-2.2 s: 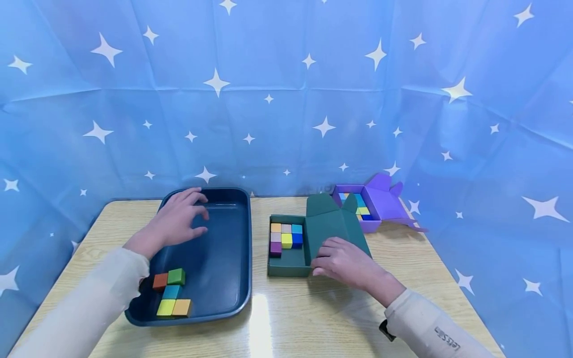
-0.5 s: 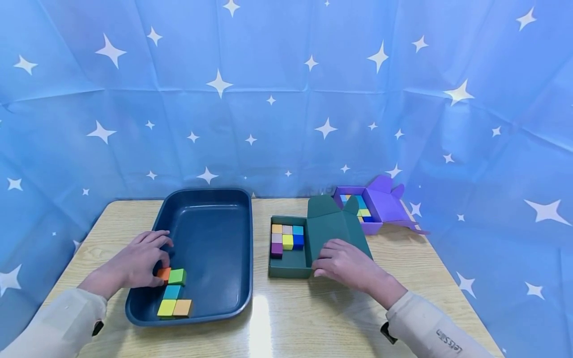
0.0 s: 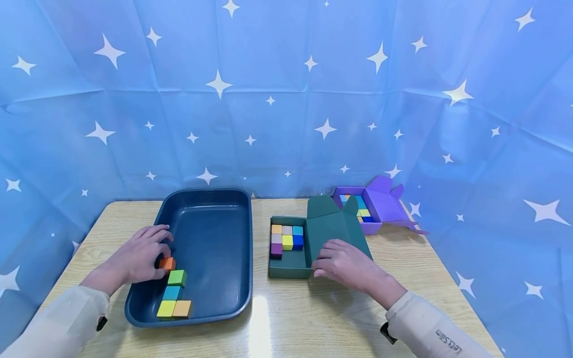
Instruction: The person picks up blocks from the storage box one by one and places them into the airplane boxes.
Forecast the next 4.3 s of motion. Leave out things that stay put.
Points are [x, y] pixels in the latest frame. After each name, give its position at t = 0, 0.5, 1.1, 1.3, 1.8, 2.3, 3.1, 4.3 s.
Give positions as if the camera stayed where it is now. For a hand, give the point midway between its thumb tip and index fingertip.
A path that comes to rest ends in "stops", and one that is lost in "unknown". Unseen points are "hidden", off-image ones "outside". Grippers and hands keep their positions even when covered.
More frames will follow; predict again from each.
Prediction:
dark orange block: [167, 265] [179, 248] [223, 235] [242, 231] [277, 239] [288, 244] [289, 250] [288, 251]
left hand: [173, 268] [183, 251] [229, 235] [247, 232] [284, 239] [294, 247] [297, 248] [208, 239]

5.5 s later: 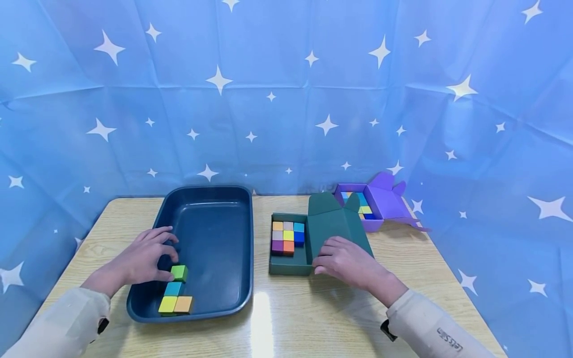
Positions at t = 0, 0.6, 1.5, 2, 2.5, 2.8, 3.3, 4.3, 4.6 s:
lime green block: [179, 272] [179, 271] [208, 235] [264, 225] [296, 239] [301, 245] stops
left hand: [182, 274] [182, 273] [212, 236] [268, 224] [299, 239] [303, 246] [302, 250] [260, 228] [226, 234]

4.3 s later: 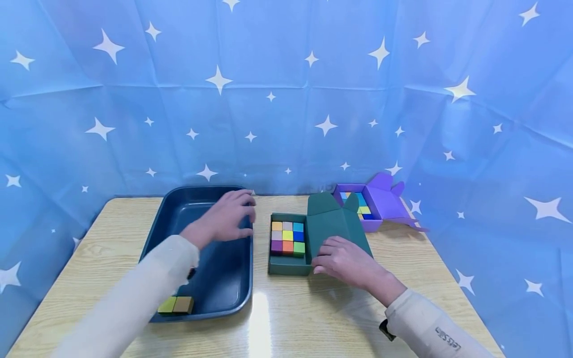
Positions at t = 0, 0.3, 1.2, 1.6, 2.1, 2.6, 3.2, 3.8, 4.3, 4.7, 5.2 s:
teal block: [172, 289] [172, 289] [172, 289] [173, 288] [176, 280] [176, 278] [193, 248] [246, 231] [274, 239] [280, 251] [279, 254]
left hand: [260, 228] [225, 233] [181, 286] [180, 287] [181, 281] [180, 281] [197, 250] [250, 232] [280, 238] [285, 251] [285, 254]

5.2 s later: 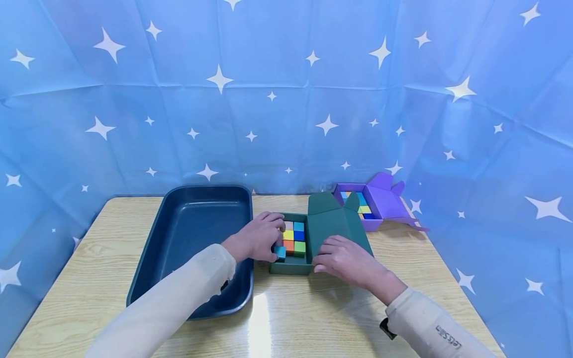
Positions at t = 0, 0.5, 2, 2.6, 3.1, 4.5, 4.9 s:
yellow block: [168, 304] [168, 304] [168, 304] [168, 304] [170, 295] [234, 241] [270, 237]
left hand: [286, 253] [281, 252] [188, 270] [178, 300] [177, 301] [240, 242] [277, 236]

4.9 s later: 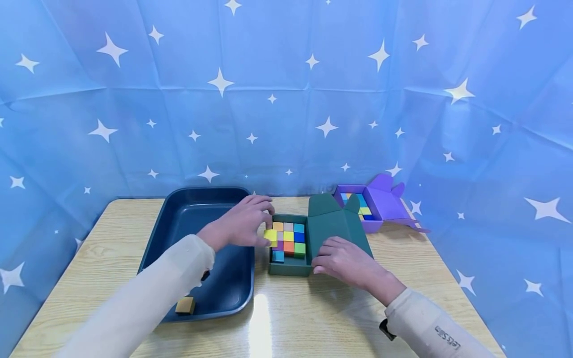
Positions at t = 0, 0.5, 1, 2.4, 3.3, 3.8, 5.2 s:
yellow block: [270, 238] [289, 246] [290, 254] stops
light orange block: [185, 305] [185, 305] [185, 305] [185, 305] [185, 305] [185, 305] [187, 291]
left hand: [278, 237] [296, 247] [296, 257] [249, 240] [194, 286] [192, 300] [192, 294]

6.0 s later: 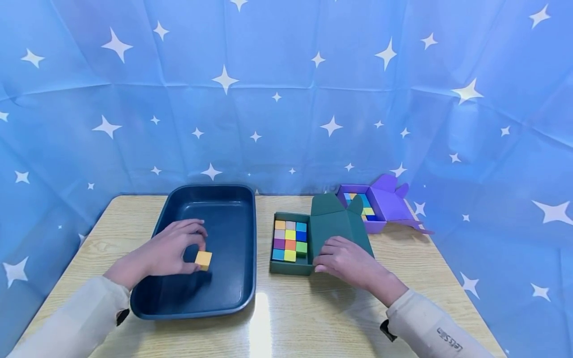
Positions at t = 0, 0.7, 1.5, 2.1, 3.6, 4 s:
light orange block: [203, 260] [278, 235] [305, 252] [303, 255] stops
left hand: [208, 263] [284, 236] [311, 254] [305, 258] [216, 230] [179, 231]

